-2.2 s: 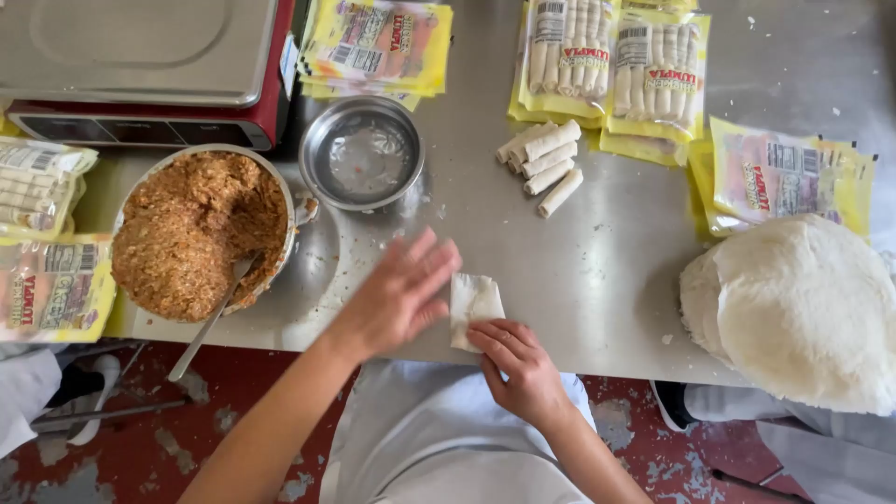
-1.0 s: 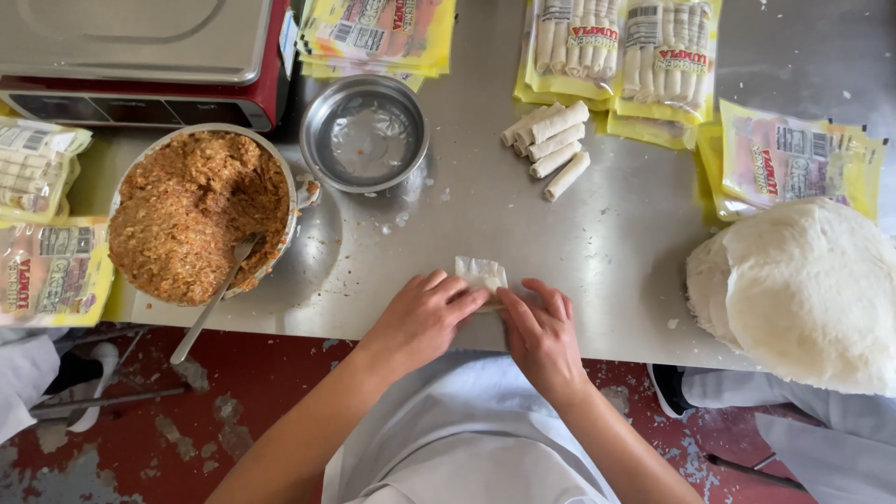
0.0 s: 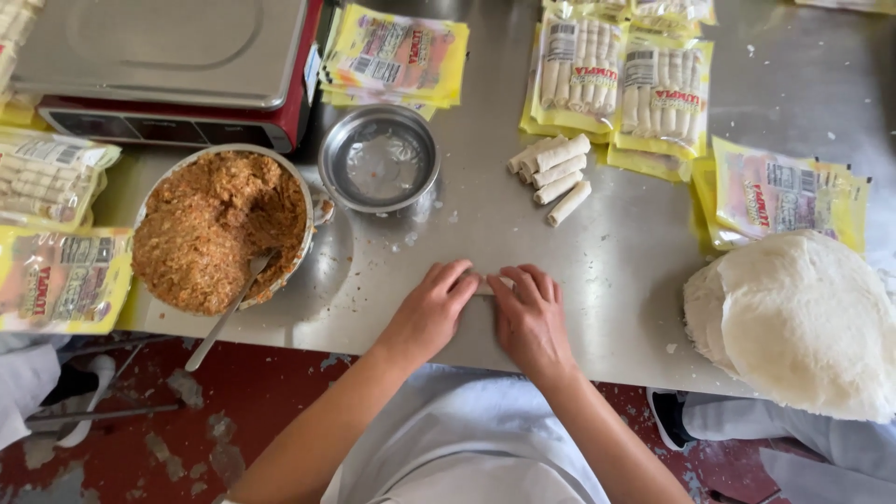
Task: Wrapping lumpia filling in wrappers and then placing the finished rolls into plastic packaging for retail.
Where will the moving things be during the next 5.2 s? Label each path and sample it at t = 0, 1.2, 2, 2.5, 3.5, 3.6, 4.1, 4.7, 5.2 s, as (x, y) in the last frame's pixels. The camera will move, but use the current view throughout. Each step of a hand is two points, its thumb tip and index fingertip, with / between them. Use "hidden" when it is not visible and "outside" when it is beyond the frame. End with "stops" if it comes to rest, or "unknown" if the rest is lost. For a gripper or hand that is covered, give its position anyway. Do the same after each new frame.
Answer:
white lumpia roll: (483, 286) (570, 206) stops
white lumpia wrapper: hidden hidden (535, 304) (481, 293) (469, 306) (469, 300) (475, 297) (469, 292) (476, 299)
left hand: (460, 295)/(476, 286) (467, 303)/(479, 295) (493, 308)/(482, 250) (451, 277)/(448, 252) (524, 327)/(504, 286) (512, 321)/(517, 306) (438, 355)/(464, 355) (515, 327)/(512, 323) (489, 319)/(494, 323)
right hand: (503, 298)/(491, 281) (602, 225)/(617, 202) (622, 326)/(621, 323) (524, 362)/(510, 340) (516, 331)/(533, 294) (503, 345)/(515, 315) (520, 341)/(523, 310) (523, 332)/(516, 327) (539, 330)/(532, 317)

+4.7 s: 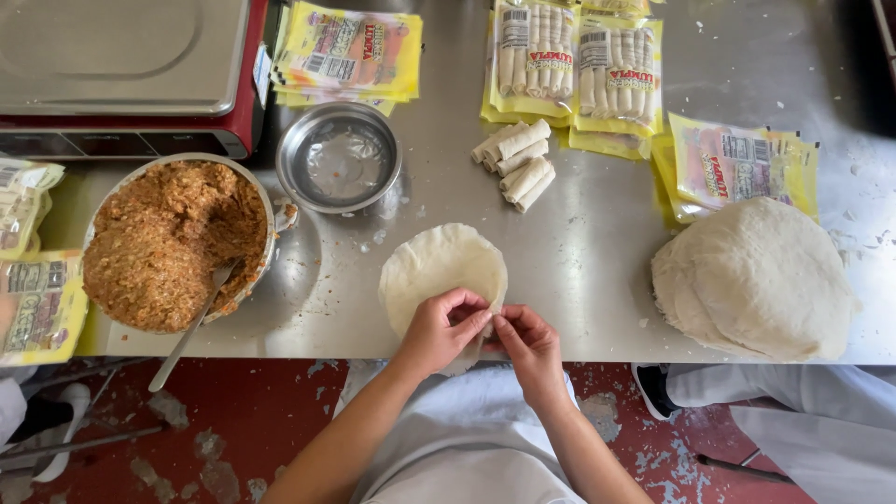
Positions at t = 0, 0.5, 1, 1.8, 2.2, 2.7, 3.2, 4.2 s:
white lumpia wrapper: (442, 283) (450, 289) (447, 285) (390, 323) (470, 285) (469, 283) (470, 297) (410, 286)
white lumpia wrapper: hidden hidden (494, 320) (648, 295) (761, 276) (761, 276) (761, 276) hidden
left hand: (491, 313)/(487, 310) (464, 308)/(470, 312) (430, 305)/(432, 293) (393, 275)/(392, 281) (410, 348)/(407, 353) (500, 325)/(503, 329) (501, 318)/(491, 313) (419, 290)/(403, 304)
right hand: (499, 318)/(491, 313) (515, 314)/(507, 302) (530, 326)/(519, 298) unknown

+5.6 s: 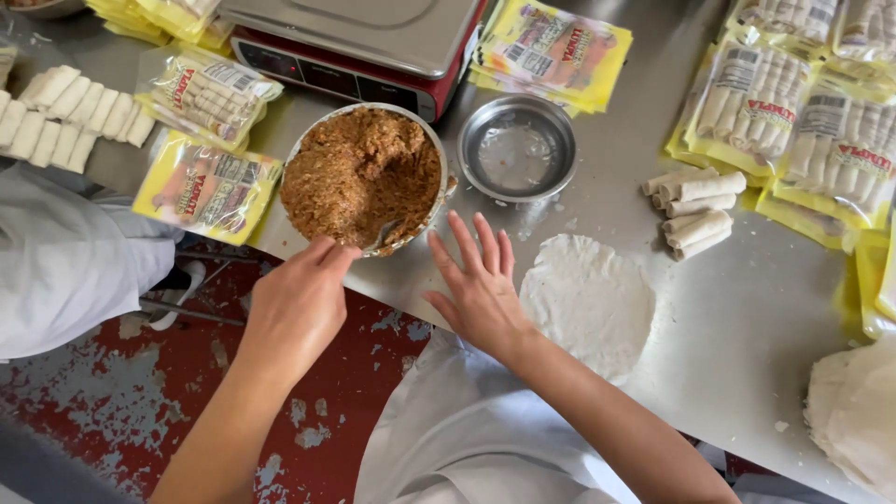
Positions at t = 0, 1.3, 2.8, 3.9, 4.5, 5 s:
white lumpia wrapper: (591, 304) (591, 304) (603, 284) (607, 316) (606, 320) (607, 308)
metal fork: (372, 244) (512, 329) (356, 262) stops
left hand: (331, 274)/(354, 259) (456, 336)/(489, 336) (545, 309)/(564, 296) (596, 255)/(600, 221) (575, 357)/(591, 323) (566, 331)/(588, 325)
right hand: (427, 294)/(433, 238) (595, 390)/(607, 373) (599, 332)/(593, 312) (575, 369)/(598, 334) (611, 380)/(623, 338) (615, 350)/(614, 331)

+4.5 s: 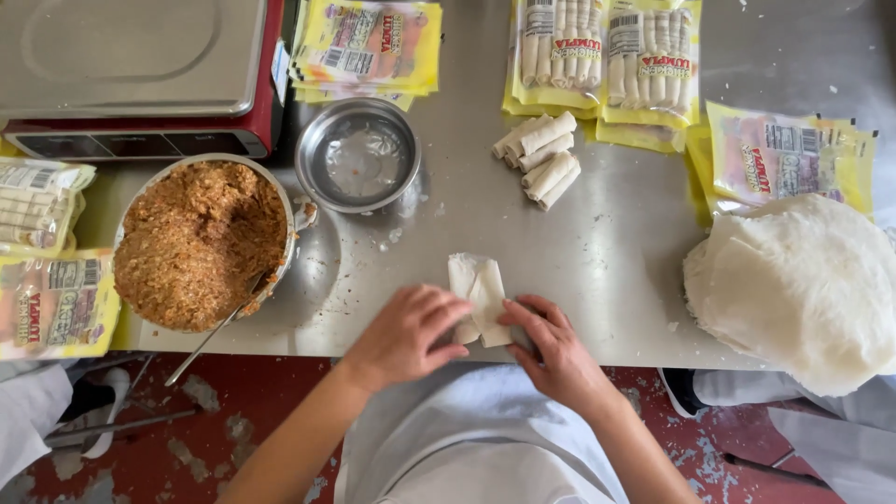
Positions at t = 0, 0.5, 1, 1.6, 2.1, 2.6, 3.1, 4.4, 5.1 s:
white lumpia wrapper: (477, 298) (477, 286) (475, 278) (483, 275) (526, 202) (549, 179) stops
white lumpia wrapper: (798, 287) (798, 287) (798, 287) (798, 287) (798, 287) (798, 287) (738, 265) (504, 279) (471, 283)
left hand: (468, 342)/(472, 304) (455, 319)/(472, 305) (457, 296)/(458, 289) (456, 285)/(467, 265) (460, 297)/(490, 292) (458, 288)/(468, 271) (489, 313)/(492, 279) (477, 369)/(464, 290) (394, 311)/(438, 288)
right hand: (509, 350)/(503, 308) (505, 320)/(496, 303) (507, 295)/(489, 280) (500, 292)/(487, 250) (547, 192)/(546, 177) (687, 236)/(717, 217) (774, 298)/(771, 280) (511, 327)/(500, 326) (544, 302)/(524, 300)

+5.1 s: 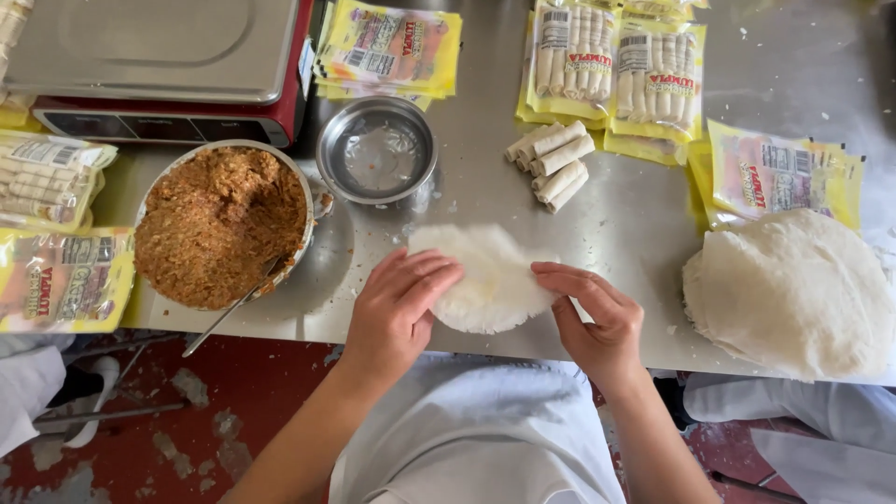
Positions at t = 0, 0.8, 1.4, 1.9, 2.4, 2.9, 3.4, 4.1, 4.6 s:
white lumpia wrapper: (483, 277) (474, 294) (474, 294) (474, 294) (474, 294) (473, 286) (477, 279) (499, 279) (489, 303)
metal fork: (231, 308) (251, 288) (234, 236) (259, 277) (417, 319) (235, 274) (221, 307) stops
left hand: (412, 297)/(457, 274) (247, 314)/(234, 295) (223, 266)/(210, 267) (239, 307)/(256, 282) (383, 339)/(402, 330) (221, 310)/(231, 288) (451, 307)/(454, 301) (471, 308)/(484, 280) (454, 243)/(449, 214)
right hand: (556, 294)/(538, 290) (436, 336)/(435, 285) (437, 356)/(436, 297) (471, 366)/(455, 320) (498, 358)/(494, 356) (498, 315)/(479, 316) (506, 309)/(503, 299) (534, 316)/(536, 304) (504, 339)/(488, 317)

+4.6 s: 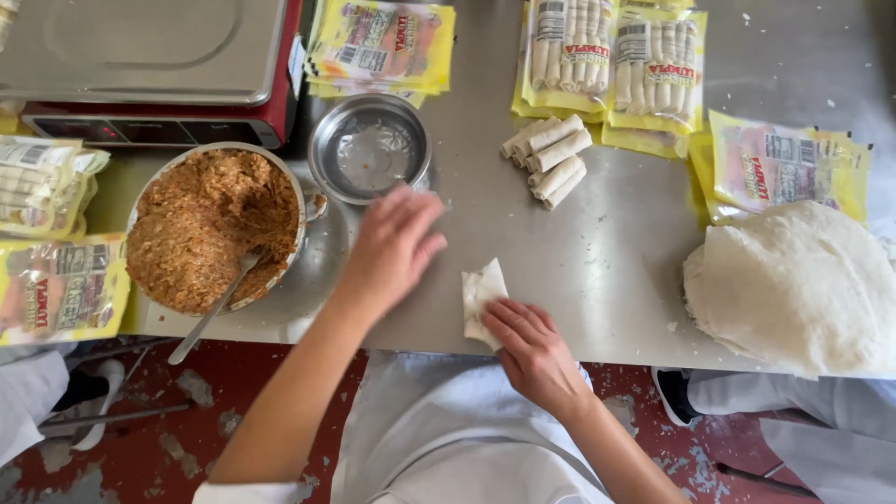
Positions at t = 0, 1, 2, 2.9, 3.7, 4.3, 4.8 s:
white lumpia wrapper: (484, 301) (493, 302) (487, 289) (485, 266) (568, 224) (580, 196) (580, 196)
white lumpia wrapper: (795, 286) (795, 286) (795, 286) (795, 286) (795, 286) (805, 289) (589, 301)
left hand: (447, 241)/(442, 211) (471, 318)/(479, 275) (469, 307)/(471, 304) (459, 285)/(473, 264) (476, 303)/(486, 290) (471, 299)/(477, 291) (504, 320)/(499, 258)
right hand: (499, 338)/(482, 316) (499, 352)/(502, 308) (510, 296)/(499, 295) (509, 278)/(496, 261) (586, 210)/(597, 188) (710, 265)/(744, 252) (676, 291)/(662, 279)

